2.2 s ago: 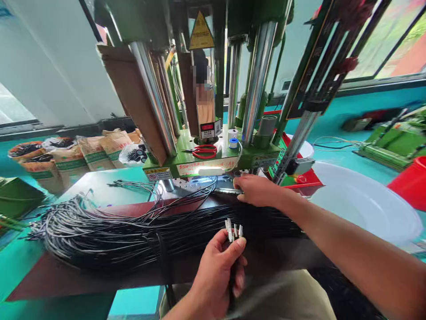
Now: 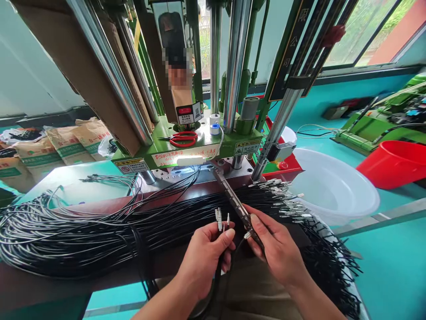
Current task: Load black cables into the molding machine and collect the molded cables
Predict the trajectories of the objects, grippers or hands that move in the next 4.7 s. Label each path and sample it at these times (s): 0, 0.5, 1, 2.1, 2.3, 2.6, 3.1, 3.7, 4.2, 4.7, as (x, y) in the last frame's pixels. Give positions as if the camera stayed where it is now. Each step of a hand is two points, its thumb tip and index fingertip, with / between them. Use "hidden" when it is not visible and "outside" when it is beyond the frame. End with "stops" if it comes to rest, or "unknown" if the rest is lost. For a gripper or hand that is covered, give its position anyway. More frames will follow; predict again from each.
slotted metal jig bar: (238, 209) (234, 210) (231, 211) (234, 215) (234, 215) (234, 216) (234, 217) stops
bunch of black cables with connectors: (222, 242) (226, 243) (225, 243) (227, 250) stops
left hand: (236, 229)/(235, 226) (241, 227)/(239, 238) (241, 228)/(237, 239) (239, 228)/(233, 235) (240, 226)/(235, 233) (241, 228)/(234, 234) (241, 226)/(235, 231) (225, 209)/(220, 220) (232, 220)/(227, 228) (234, 218)/(230, 227)
right hand: (252, 217)/(243, 205) (247, 219)/(237, 209) (246, 221)/(234, 210) (250, 224)/(237, 214) (249, 224)/(236, 215) (248, 226)/(235, 216) (249, 225)/(236, 215) stops

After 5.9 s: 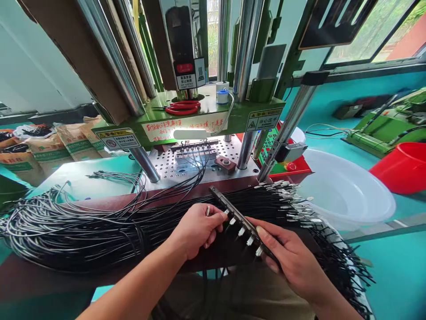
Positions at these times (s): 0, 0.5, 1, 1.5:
left hand: (231, 213)/(223, 224) (209, 202)/(208, 219) (220, 212)/(214, 227) (223, 213)/(215, 228)

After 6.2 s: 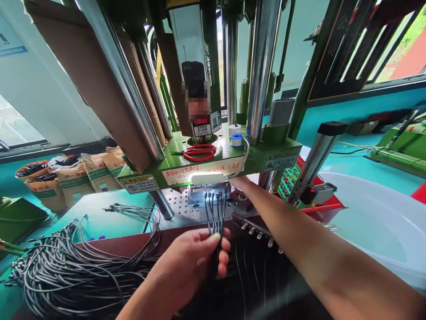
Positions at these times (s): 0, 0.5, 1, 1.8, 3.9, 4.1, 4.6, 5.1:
slotted metal jig bar: (258, 229) (258, 229) (258, 229) (267, 232) (206, 193) (203, 193) (219, 185) (221, 185)
slotted metal jig bar: (210, 187) (205, 212) (205, 219) (200, 221) hidden hidden hidden hidden
bunch of black cables with connectors: (253, 265) (253, 265) (253, 265) (264, 273) (212, 220) (210, 220) (224, 213) (226, 213)
bunch of molded black cables: (215, 233) (170, 224) (134, 216) stops
right hand: (219, 174)/(219, 169) (224, 201)/(226, 208) (236, 211)/(235, 213) (310, 255)/(295, 242) unknown

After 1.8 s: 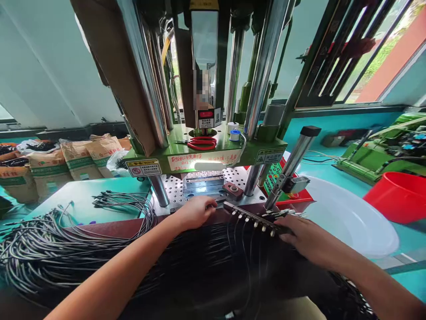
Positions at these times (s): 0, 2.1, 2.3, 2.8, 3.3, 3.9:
slotted metal jig bar: (253, 219) (200, 184) (197, 184) (213, 178) stops
bunch of black cables with connectors: (248, 252) (204, 210) (202, 211) (215, 205) stops
left hand: (216, 210)/(219, 210) (196, 189)/(202, 179) (194, 188)/(201, 178) (201, 184)/(206, 178) (214, 182)/(216, 179) (211, 182)/(214, 182)

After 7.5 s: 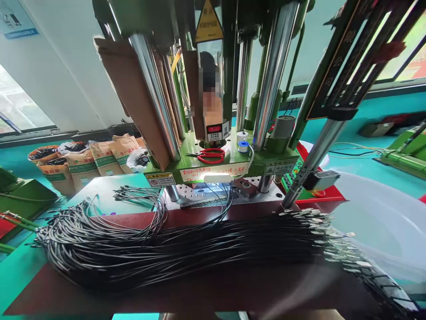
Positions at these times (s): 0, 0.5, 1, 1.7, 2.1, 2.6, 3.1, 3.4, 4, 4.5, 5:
bunch of black cables with connectors: (224, 204) (223, 206) (210, 212) (181, 195) (188, 203) stops
bunch of black cables with connectors: hidden hidden hidden hidden hidden (192, 235) (192, 234) (192, 235) (197, 228) (195, 222) (198, 224)

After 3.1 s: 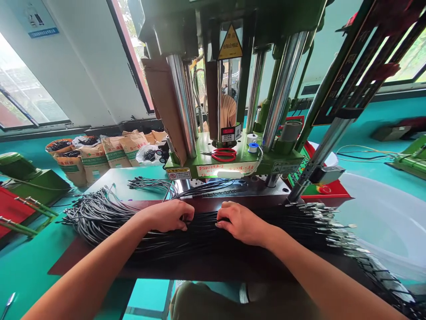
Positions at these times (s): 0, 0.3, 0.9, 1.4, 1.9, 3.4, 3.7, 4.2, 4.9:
bunch of black cables with connectors: (206, 217) (205, 217) (209, 213) (208, 206) (210, 209) (206, 211) (205, 209) (211, 205) (233, 213)
left hand: (183, 228)/(189, 225) (191, 229)/(193, 225) (199, 216)/(203, 217) (198, 209)/(198, 210) (196, 215)/(199, 216) (196, 215)/(198, 215) (197, 213)/(199, 211) (195, 209)/(192, 215) (203, 235)/(206, 221)
right hand: (217, 223)/(219, 225) (217, 221)/(217, 225) (218, 214)/(215, 212) (216, 206)/(217, 208) (221, 211)/(224, 212) (213, 217)/(217, 214) (213, 213)/(215, 214) (236, 207)/(235, 205) (328, 202)/(311, 205)

